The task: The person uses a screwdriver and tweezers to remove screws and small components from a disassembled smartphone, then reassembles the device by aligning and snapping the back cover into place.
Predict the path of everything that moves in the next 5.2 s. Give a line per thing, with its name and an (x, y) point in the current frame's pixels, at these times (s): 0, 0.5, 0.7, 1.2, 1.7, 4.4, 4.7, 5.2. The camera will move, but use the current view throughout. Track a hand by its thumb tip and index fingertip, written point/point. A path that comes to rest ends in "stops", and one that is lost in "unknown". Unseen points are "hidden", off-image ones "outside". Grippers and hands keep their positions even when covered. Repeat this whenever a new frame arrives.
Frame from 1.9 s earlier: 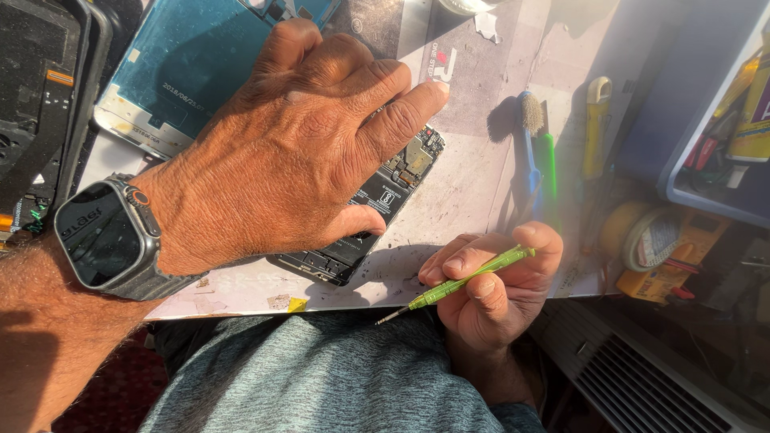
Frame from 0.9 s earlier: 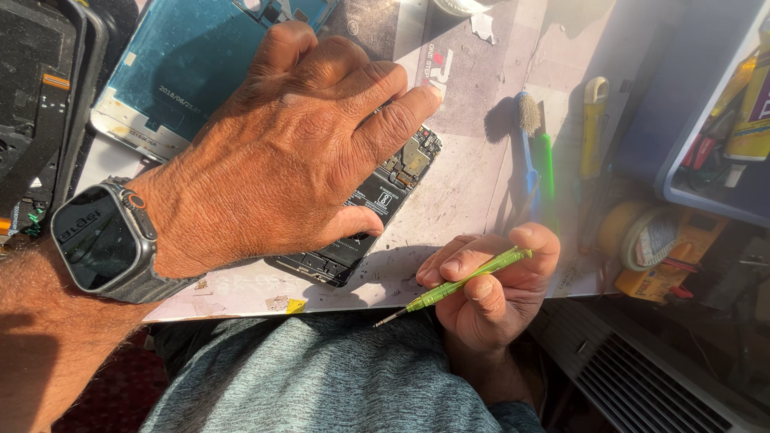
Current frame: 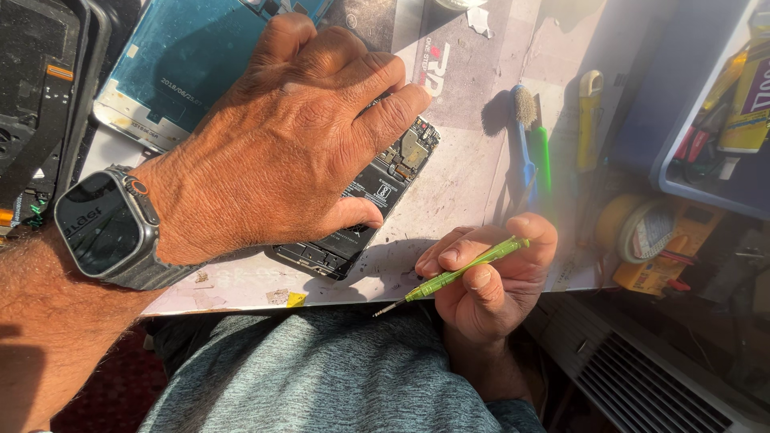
green precision screwdriver: (454, 275) (452, 273) (453, 265) (451, 251) (510, 229) (450, 263) (482, 231) (542, 201)
right hand: (480, 273)/(512, 224) (476, 266)/(511, 220) (477, 260)/(513, 211) (474, 248)/(503, 202) (544, 222)/(590, 185) (470, 257)/(516, 227) (502, 224)/(555, 204) (592, 204)/(641, 195)

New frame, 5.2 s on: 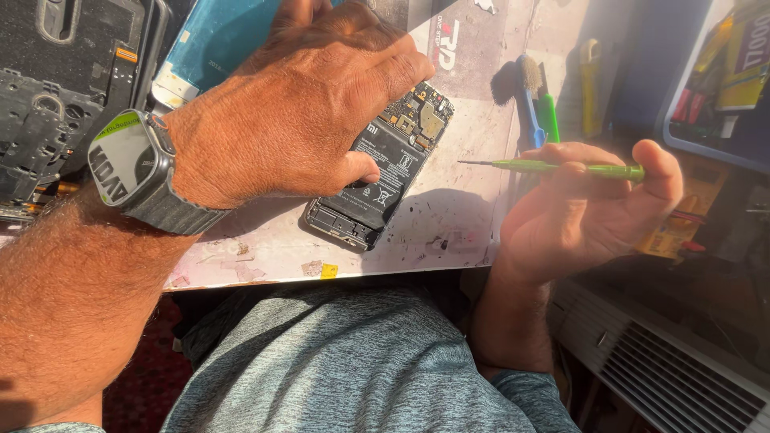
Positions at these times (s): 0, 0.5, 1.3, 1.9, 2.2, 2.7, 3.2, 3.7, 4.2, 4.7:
green precision screwdriver: (551, 167) (546, 170) (500, 175) (489, 174) (482, 165) (473, 170) (469, 169) (466, 166) (462, 166) (459, 166)
left hand: (378, 171)/(433, 54) (373, 174)/(423, 53) (375, 165)/(426, 57) (373, 163)/(424, 63) (370, 156)/(425, 60) (375, 167)/(422, 64) (369, 164)/(416, 59) (362, 164)/(412, 63) (365, 161)/(401, 85) (370, 165)/(400, 86)
right hand: (601, 162)/(649, 149) (574, 171)/(646, 160) (511, 175)/(580, 171) (496, 169)/(568, 170) (478, 154)/(547, 141) (482, 160)/(524, 139) (478, 157)/(519, 133) (477, 156)/(516, 123) (469, 152)/(507, 126) (471, 143)/(500, 117)

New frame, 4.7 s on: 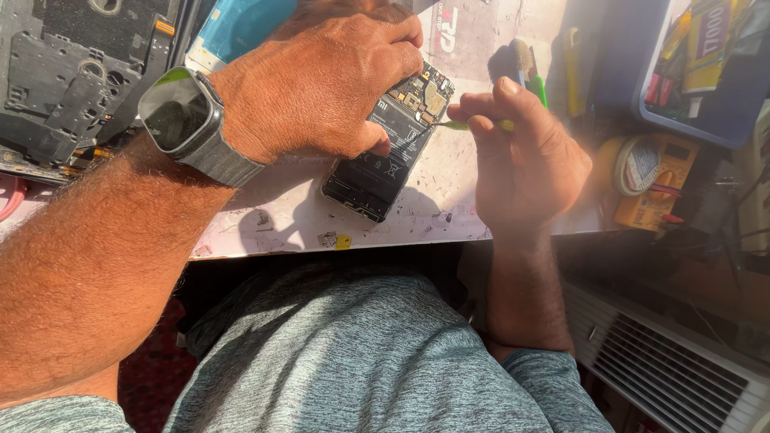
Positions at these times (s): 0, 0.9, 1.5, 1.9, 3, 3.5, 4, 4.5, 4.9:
green precision screwdriver: (469, 125) (479, 121) (479, 121) (477, 122) (444, 186) (478, 170) (489, 205) (478, 170) (505, 99)
opened smartphone with exposed battery and board: (390, 138) (388, 136) (391, 133) (391, 136) (377, 179) (360, 147) (372, 129) stops
left hand: (383, 139)/(411, 63) (379, 138)/(408, 64) (382, 142)/(408, 61) (380, 145)/(405, 69) (374, 192)/(401, 113) (350, 153)/(377, 62) (353, 186)/(306, 123) (334, 212)/(321, 168) (331, 201)/(319, 189)
right hand: (478, 107)/(505, 75) (482, 106)/(516, 72) (484, 112)/(510, 76) (464, 114)/(497, 78) (457, 169)/(462, 160) (458, 138)/(478, 122) (484, 190)/(487, 195) (454, 145)/(469, 119) (349, 56)/outside

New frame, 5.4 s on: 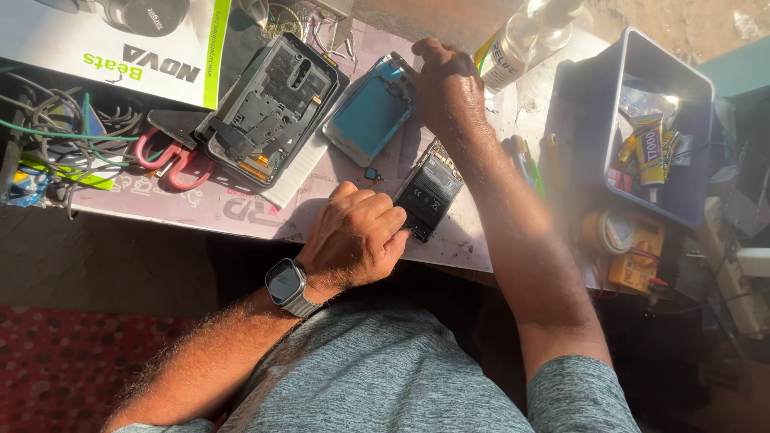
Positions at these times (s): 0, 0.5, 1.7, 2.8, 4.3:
opened smartphone with exposed battery and board: (430, 191) (430, 191) (430, 191) (443, 173) (451, 158)
small blue sensor with flex cable: (372, 174) (384, 176) (478, 193) hidden hidden
left hand: (400, 226)/(389, 229) (374, 206)/(371, 203) (432, 167)/(439, 137) (463, 128)/(471, 122) (465, 122)/(475, 105)
right hand: (418, 68)/(419, 44) (395, 180)/(396, 167) (477, 201)/(480, 187) (456, 181)/(491, 136) (485, 151)/(507, 135)

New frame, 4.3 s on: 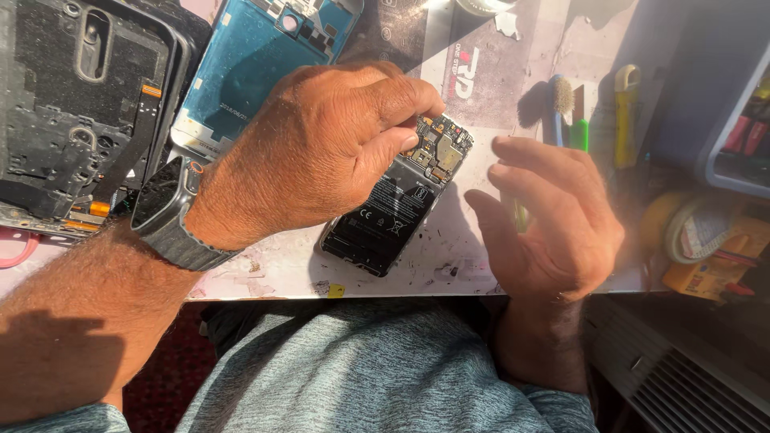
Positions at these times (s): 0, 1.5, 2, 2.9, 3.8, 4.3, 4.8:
opened smartphone with exposed battery and board: (397, 194) (391, 200) (383, 211) (390, 202) (399, 186) (387, 178) (373, 155)
small blue sensor with flex cable: hidden (441, 155) (436, 158) (440, 177) (460, 161) (418, 194) (391, 191)
left hand: (419, 132)/(433, 104) (425, 163)/(446, 111) (409, 173)/(449, 111) (401, 189)/(435, 118) (372, 137)/(380, 93) (385, 241)/(361, 111) (369, 155)/(332, 61)
right hand: (458, 177)/(496, 158) (447, 178)/(465, 128) (438, 173)/(441, 133) (433, 188)/(440, 163) (459, 178)/(476, 150) (415, 216)/(423, 185) (384, 209)/(392, 189)

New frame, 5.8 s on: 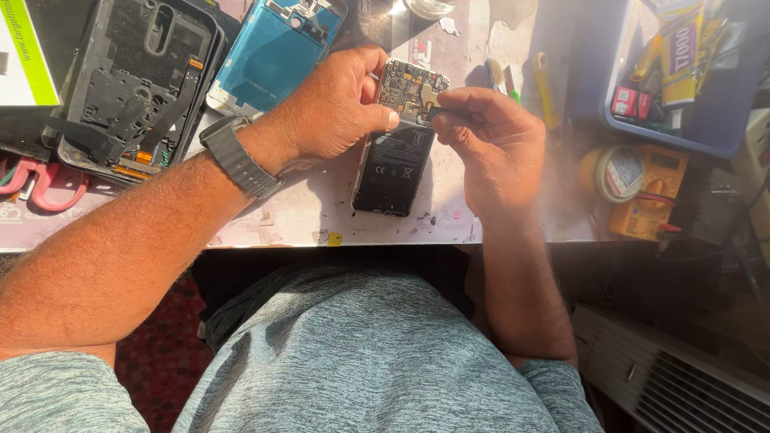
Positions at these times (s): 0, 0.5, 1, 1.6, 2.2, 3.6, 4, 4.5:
small blue sensor with flex cable: (436, 114) (426, 123) (416, 127) (415, 128) (414, 127) (408, 128) stops
right hand: (437, 124)/(447, 97) (440, 130)/(441, 114) (429, 129)/(441, 115) (426, 128)/(440, 115) (424, 128)/(438, 116) (421, 131)/(454, 92) (413, 133)/(443, 95) (410, 132)/(436, 97)

